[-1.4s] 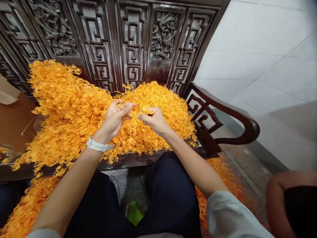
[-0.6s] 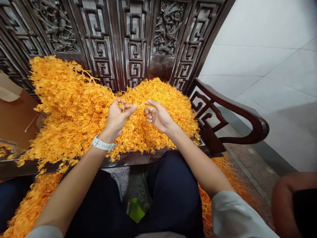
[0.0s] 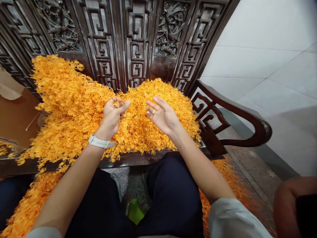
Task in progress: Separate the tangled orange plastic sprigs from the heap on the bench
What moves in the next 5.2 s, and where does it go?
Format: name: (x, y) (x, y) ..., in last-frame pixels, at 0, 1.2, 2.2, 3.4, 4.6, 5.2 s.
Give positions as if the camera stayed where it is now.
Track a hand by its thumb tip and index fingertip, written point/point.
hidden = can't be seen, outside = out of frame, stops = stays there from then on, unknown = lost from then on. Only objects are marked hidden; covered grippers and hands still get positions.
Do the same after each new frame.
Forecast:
orange plastic sprig: (123, 108) (130, 108) (133, 121) (126, 114) (125, 111) (111, 104)
left hand: (131, 103)/(119, 103) (134, 101)/(131, 108) (136, 104)/(138, 105) (127, 102)/(127, 105) (129, 105)/(124, 103) (112, 97)/(108, 98)
right hand: (151, 102)/(152, 101) (140, 111)/(142, 113) (139, 111)/(137, 104) (132, 117)/(139, 121) (140, 111)/(143, 117) (149, 104)/(151, 99)

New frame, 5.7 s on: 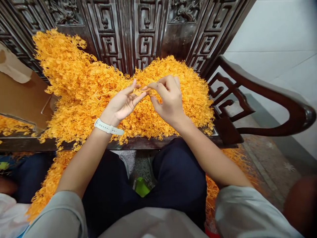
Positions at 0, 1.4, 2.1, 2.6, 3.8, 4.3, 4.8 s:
orange plastic sprig: (139, 91) (121, 90) (128, 94) (122, 91) (141, 94) (143, 100) (134, 101)
left hand: (137, 79)/(139, 81) (136, 84)/(131, 87) (141, 92)/(137, 93) (136, 90)/(131, 90) (157, 96)/(151, 102) (151, 90)/(144, 101) (135, 86)/(129, 93)
right hand: (150, 93)/(145, 87) (155, 81)/(158, 72) (140, 103)/(144, 96) (138, 118)/(139, 119) (153, 82)/(151, 91) (173, 78)/(177, 74) (145, 108)/(143, 117)

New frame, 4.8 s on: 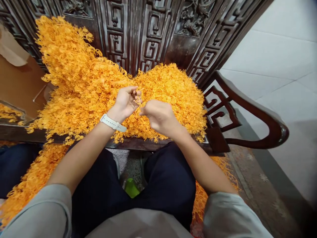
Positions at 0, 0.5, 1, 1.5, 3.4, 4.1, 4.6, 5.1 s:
orange plastic sprig: (138, 100) (109, 83) (130, 99) (124, 81) (286, 190) hidden hidden hidden
left hand: (140, 86)/(133, 92) (103, 68)/(102, 76) (126, 75)/(126, 86) (121, 70)/(122, 79) (122, 80)/(121, 81) (128, 92)/(128, 91) (133, 87)/(123, 69) (120, 84)/(117, 68)
right hand: (148, 109)/(145, 117) (156, 104)/(158, 103) (130, 116)/(140, 125) (167, 82)/(162, 88) (307, 125)/(295, 95) (124, 85)/(132, 92) (144, 79)/(149, 82) (185, 61)/(186, 64)

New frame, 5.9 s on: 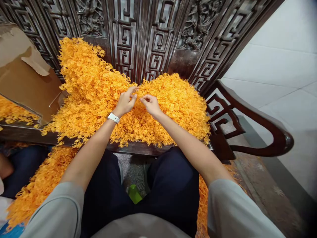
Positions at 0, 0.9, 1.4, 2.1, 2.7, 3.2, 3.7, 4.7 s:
orange plastic sprig: hidden (225, 55) (160, 102) (154, 105) (153, 112) (154, 120) (145, 117) (145, 109)
left hand: (137, 95)/(139, 87) (126, 90)/(123, 81) (156, 86)/(157, 84) (161, 96)/(154, 103) (159, 100)/(151, 107) (165, 106)/(161, 114) (153, 95)/(153, 98) (144, 95)/(144, 98)
right hand: (140, 97)/(143, 101) (253, 81)/(257, 83) (166, 98)/(171, 92) (160, 84)/(158, 93) (170, 89)/(165, 92) (186, 80)/(185, 79) (154, 100)/(156, 107) (149, 106)/(155, 110)

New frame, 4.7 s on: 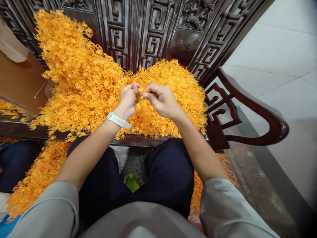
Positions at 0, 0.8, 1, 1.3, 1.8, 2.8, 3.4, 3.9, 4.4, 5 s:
orange plastic sprig: (139, 99) (145, 102) (152, 98) (155, 97) (123, 90) (126, 84) (139, 92) (122, 85) (131, 99) (149, 89)
left hand: (139, 83)/(138, 87) (151, 79)/(152, 85) (155, 90)/(150, 90) (158, 99)/(154, 92) (127, 74)/(123, 79) (126, 73)/(124, 76) (153, 93)/(147, 89) (127, 74)/(126, 81) (133, 64)/(136, 71) (144, 90)/(143, 92)
right hand: (143, 94)/(149, 100) (143, 94)/(148, 93) (143, 95)/(152, 96) (145, 94)/(158, 99) (165, 141)/(157, 132) (175, 64)/(159, 75) (140, 92)/(150, 98) (131, 139)/(141, 136) (133, 98)/(139, 100) (147, 91)/(155, 93)

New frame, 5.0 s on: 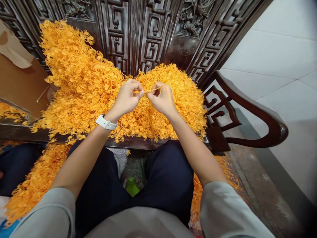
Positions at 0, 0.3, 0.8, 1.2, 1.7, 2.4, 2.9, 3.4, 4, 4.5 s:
orange plastic sprig: (149, 93) (155, 88) (153, 95) (141, 93) (142, 93) (131, 88) (141, 89) (149, 88) (147, 92) (145, 94)
left hand: (143, 93)/(142, 95) (150, 89)/(149, 94) unknown
right hand: (147, 94)/(154, 96) (155, 89)/(156, 88) (160, 94)/(156, 88) (155, 89)/(155, 85) (150, 86)/(155, 99) (167, 77)/(165, 83) (167, 80)/(168, 75) (153, 84)/(156, 93) (149, 84)/(151, 96) (153, 85)/(153, 93)

